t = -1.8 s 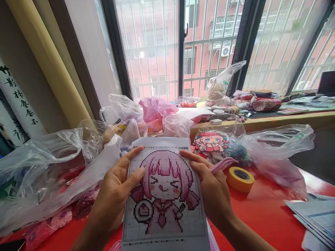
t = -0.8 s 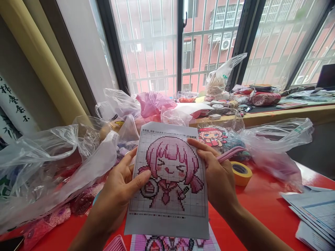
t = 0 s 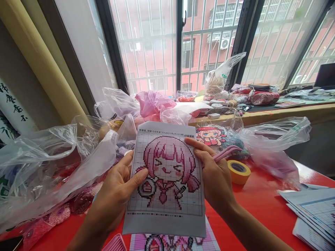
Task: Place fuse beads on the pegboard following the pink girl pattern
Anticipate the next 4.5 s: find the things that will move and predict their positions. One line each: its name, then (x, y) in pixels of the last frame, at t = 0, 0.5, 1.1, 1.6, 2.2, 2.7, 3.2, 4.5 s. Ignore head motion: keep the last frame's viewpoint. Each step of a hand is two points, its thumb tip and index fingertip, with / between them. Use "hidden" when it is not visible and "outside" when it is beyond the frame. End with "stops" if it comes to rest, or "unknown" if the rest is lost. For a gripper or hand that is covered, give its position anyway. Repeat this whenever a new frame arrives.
printed pink girl pattern sheet: (165, 174) (166, 173) (166, 174) (165, 177) (164, 180) (165, 182) stops
left hand: (154, 169)/(151, 146) (153, 169)/(151, 146) (153, 169)/(151, 146) (145, 158)/(149, 148) (146, 164)/(153, 156) (146, 165)/(153, 158) (146, 167)/(153, 158) (150, 176)/(155, 158)

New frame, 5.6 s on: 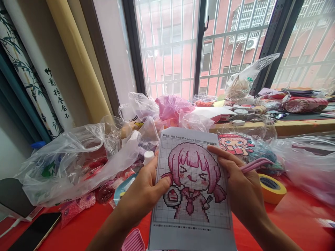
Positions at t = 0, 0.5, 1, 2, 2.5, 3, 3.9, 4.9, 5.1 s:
printed pink girl pattern sheet: (191, 185) (191, 184) (192, 184) (191, 184) (191, 183) (192, 183) (192, 182) (192, 179) (192, 177)

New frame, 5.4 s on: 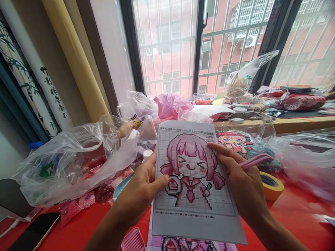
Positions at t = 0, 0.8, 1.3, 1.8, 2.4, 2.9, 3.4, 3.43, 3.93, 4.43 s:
printed pink girl pattern sheet: (191, 174) (192, 173) (192, 172) (192, 166) (191, 164) (193, 162) stops
pink tweezers: (254, 161) (254, 160) (254, 159) (254, 159) (257, 160) (258, 161) stops
left hand: (178, 174)/(174, 146) (178, 176)/(173, 147) (177, 175)/(173, 146) (180, 182)/(176, 146) (179, 183)/(176, 147) (179, 182)/(176, 150) (183, 186)/(179, 154) stops

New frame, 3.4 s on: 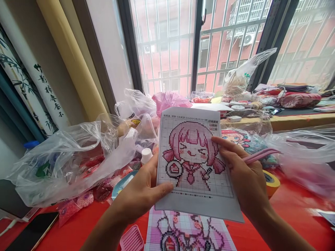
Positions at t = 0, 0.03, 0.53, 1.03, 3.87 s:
left hand: (181, 184)/(177, 153) (180, 184)/(177, 153) (180, 184)/(179, 155) (180, 183)/(178, 154) (177, 175)/(180, 159)

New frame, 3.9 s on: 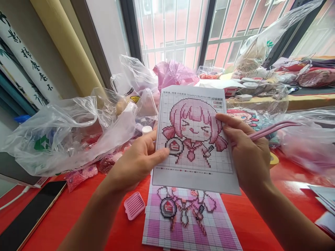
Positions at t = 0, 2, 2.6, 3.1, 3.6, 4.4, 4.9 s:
printed pink girl pattern sheet: (193, 135) (195, 133) (195, 134) (196, 131) (190, 132) (191, 128) (189, 128)
pink tweezers: (270, 130) hidden (275, 127) hidden hidden (263, 128) (261, 129)
left hand: (180, 148)/(183, 133) (183, 150)/(180, 124) (183, 154)/(179, 124) (186, 150)/(182, 123) (171, 132)/(176, 120) (170, 133)/(174, 120) (171, 136)/(169, 118)

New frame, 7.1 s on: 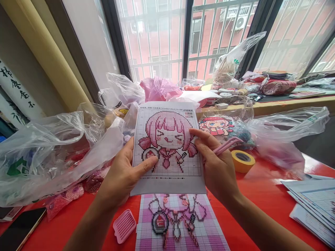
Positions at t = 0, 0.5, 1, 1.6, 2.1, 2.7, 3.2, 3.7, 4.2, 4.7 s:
printed pink girl pattern sheet: (167, 144) (167, 145) (170, 141) (169, 143) (169, 145) (168, 145) (168, 146) (168, 146) (168, 146) (179, 135)
pink tweezers: (227, 145) (227, 145) (227, 147) (226, 149) (227, 150) (227, 150) (227, 149) (227, 149) (226, 149) (241, 142)
left hand: (163, 154)/(156, 136) (161, 154)/(154, 134) (159, 152)/(152, 132) (158, 152)/(152, 133) (150, 144)/(152, 136) (149, 143)/(153, 136) (149, 144)/(153, 137) (150, 144)/(154, 138) (150, 144)/(154, 138) (166, 163)/(163, 146)
right hand: (195, 140)/(189, 132) (195, 140)/(190, 131) (197, 139)/(198, 122) (195, 140)/(194, 126) (195, 142)/(194, 127) (195, 141)/(192, 126) (195, 140)/(192, 127) (196, 141)/(193, 128) (195, 141)/(191, 127) (207, 134)/(204, 121)

